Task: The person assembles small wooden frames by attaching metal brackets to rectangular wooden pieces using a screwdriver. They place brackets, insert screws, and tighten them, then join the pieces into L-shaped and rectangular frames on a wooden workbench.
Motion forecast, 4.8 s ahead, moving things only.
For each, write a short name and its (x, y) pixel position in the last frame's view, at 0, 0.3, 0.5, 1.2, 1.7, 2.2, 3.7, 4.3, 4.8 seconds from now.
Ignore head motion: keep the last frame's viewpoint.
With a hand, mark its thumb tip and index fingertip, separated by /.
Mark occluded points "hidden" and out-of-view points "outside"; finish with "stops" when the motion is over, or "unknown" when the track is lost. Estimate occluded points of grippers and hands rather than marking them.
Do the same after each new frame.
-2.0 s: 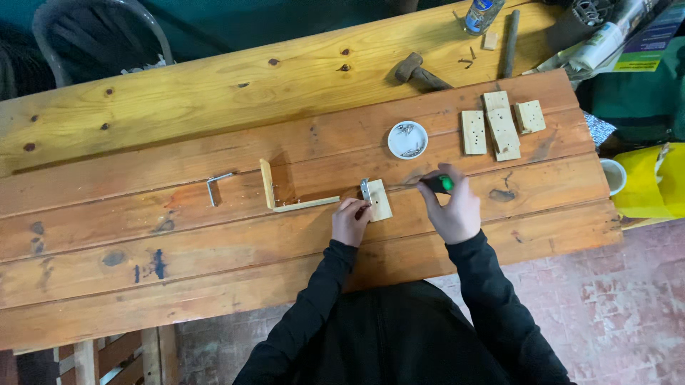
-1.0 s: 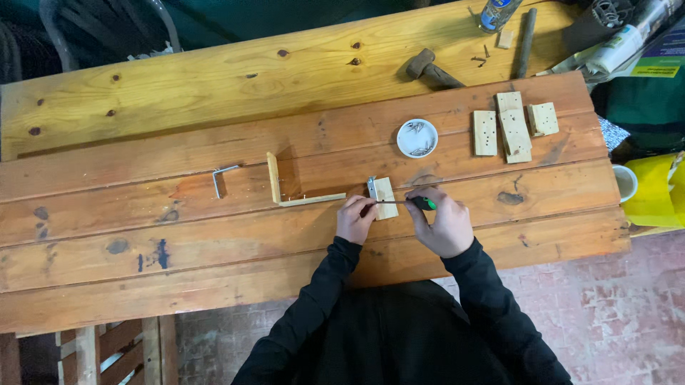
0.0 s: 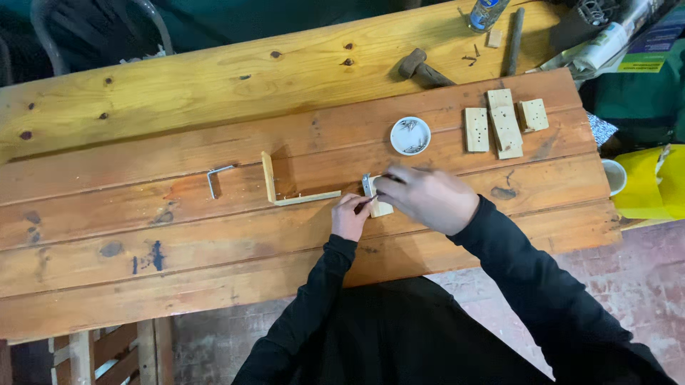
screwdriver with black and green handle: (377, 196) (387, 176) (375, 168) (385, 161) (382, 153) (383, 179) (375, 182) (415, 171) (420, 166)
right hand: (382, 192)/(383, 186) (377, 178)/(413, 181) (389, 192)/(393, 183) (371, 189)/(402, 189) (392, 192)/(398, 177) (387, 196)/(395, 189) (401, 197)/(397, 196) (395, 195)/(398, 195) (396, 193)/(412, 187)

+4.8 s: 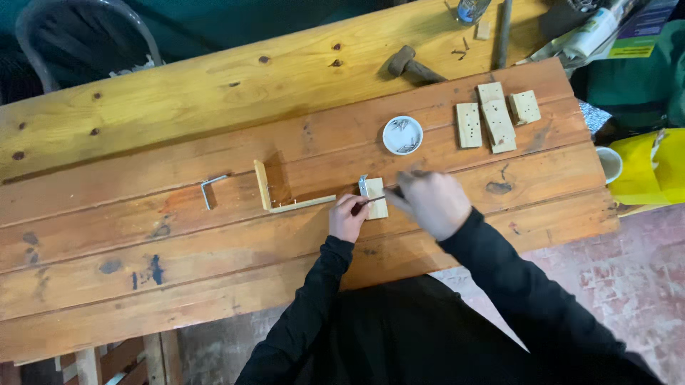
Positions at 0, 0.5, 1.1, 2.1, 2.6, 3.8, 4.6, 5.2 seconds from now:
screwdriver with black and green handle: (390, 195) (451, 204) (454, 220) (454, 220) (454, 220) (454, 220) (454, 200) (387, 203)
left hand: (366, 205)/(368, 199) (368, 206)/(368, 201) (386, 214)/(361, 194) (387, 215)/(366, 177) (366, 210)/(362, 186) (367, 194)/(367, 187) stops
right hand: (388, 197)/(404, 190) (443, 211)/(454, 202) (408, 141)/(410, 143) (375, 192)/(374, 188) (370, 193)/(371, 189) (370, 191)/(372, 189) (448, 207)/(466, 190) (386, 187)/(399, 177)

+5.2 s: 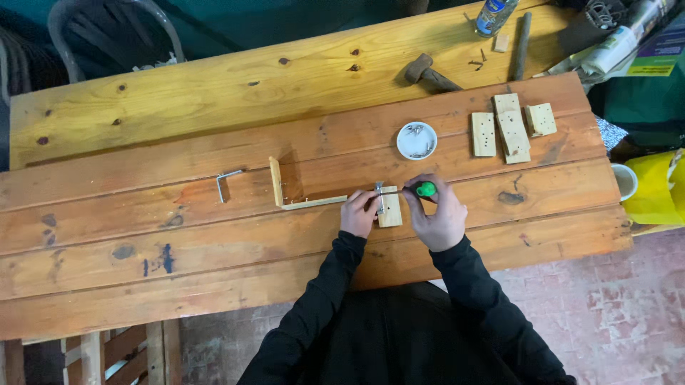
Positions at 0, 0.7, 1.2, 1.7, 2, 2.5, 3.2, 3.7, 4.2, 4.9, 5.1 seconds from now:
screwdriver with black and green handle: (414, 190) (410, 184) (401, 182) (391, 185) (390, 181) (390, 180) (391, 180) (384, 183) (388, 181) (387, 184) (386, 190)
right hand: (401, 187)/(415, 178) (399, 185)/(421, 174) (389, 184)/(414, 177) (384, 187)/(409, 173) (389, 186)/(400, 176) (392, 188)/(396, 171) (386, 189)/(389, 168) (393, 186)/(391, 181) (393, 188)/(386, 172) (387, 193)/(388, 172) (384, 185)/(401, 182)

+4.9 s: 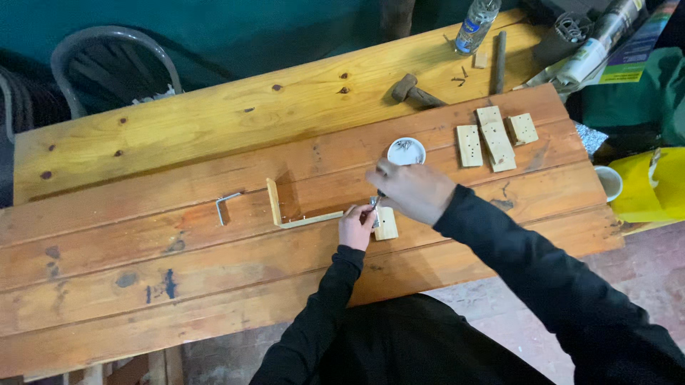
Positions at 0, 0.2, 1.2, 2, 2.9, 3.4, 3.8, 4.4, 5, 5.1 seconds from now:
screwdriver with black and green handle: (379, 196) (377, 204) (379, 196) (377, 187) (516, 199) (490, 193) stops
short wooden block with metal bracket: (385, 221) (386, 219) (383, 221) (384, 222) (403, 238) (409, 251) (408, 248) (408, 248) (381, 248) (378, 239)
rectangular wooden block with holes: (469, 145) (469, 145) (469, 145) (469, 145) (469, 145) (474, 143) (455, 153) (399, 213) stops
left hand: (373, 212)/(370, 209) (373, 211)/(371, 207) (371, 212)/(370, 207) (373, 211)/(371, 208) (395, 223)/(403, 219) (407, 233)/(413, 233) (391, 219)/(396, 202) (382, 230)/(372, 220) (394, 267)/(376, 243) (395, 254)/(371, 230)
right hand: (381, 205)/(381, 185) (377, 197)/(393, 193) (389, 192)/(394, 197) (381, 192)/(386, 203) (477, 214)/(485, 208) (461, 168)/(476, 153) (462, 175)/(468, 171) (410, 221)/(409, 198) (408, 230)/(404, 221) (398, 219)/(395, 212)

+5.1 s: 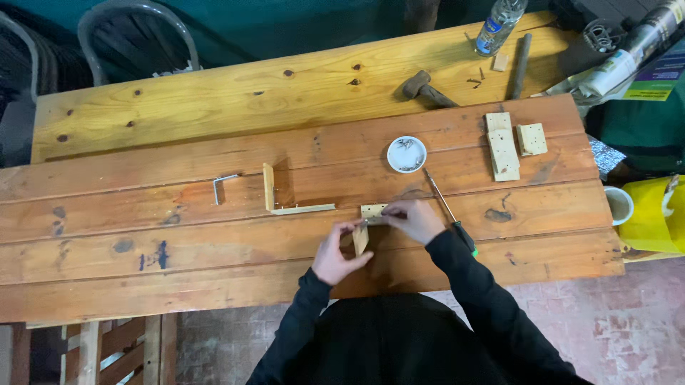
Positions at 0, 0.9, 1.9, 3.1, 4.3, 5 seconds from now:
short wooden block with metal bracket: (361, 237) (367, 207) (371, 195) stops
left hand: (374, 255)/(354, 228) (377, 238)/(360, 220) (375, 219)/(371, 206) (375, 217)/(376, 204) (378, 218)/(378, 216) (378, 217)/(379, 214)
right hand: (385, 220)/(383, 212) (384, 209)/(388, 207) (384, 207)/(383, 203) (382, 207)/(385, 204) (418, 161)/(416, 164) (388, 219)/(389, 215)

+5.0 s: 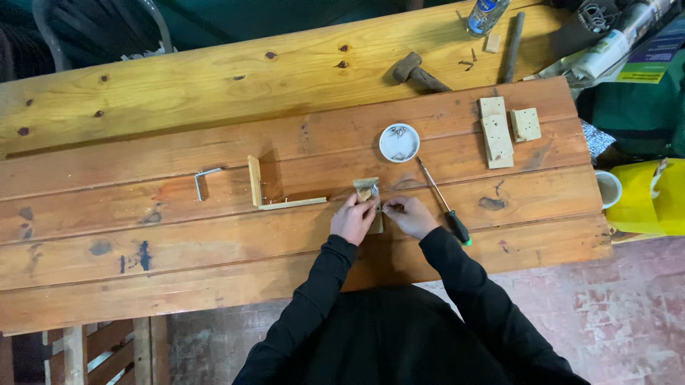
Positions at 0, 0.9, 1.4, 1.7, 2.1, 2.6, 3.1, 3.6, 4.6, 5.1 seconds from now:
screwdriver with black and green handle: (447, 209) (447, 209) (463, 213) (419, 206) (403, 204) (385, 199) (384, 206) (376, 204) (381, 202) (372, 206)
right hand: (383, 210)/(384, 206) (379, 208)/(386, 203) (468, 227)/(485, 213) (417, 202)/(432, 190) (403, 201)/(416, 190) (383, 199)/(395, 192) (384, 210)/(397, 195) (380, 208)/(390, 203) (386, 203)/(396, 197) (374, 203)/(385, 203)

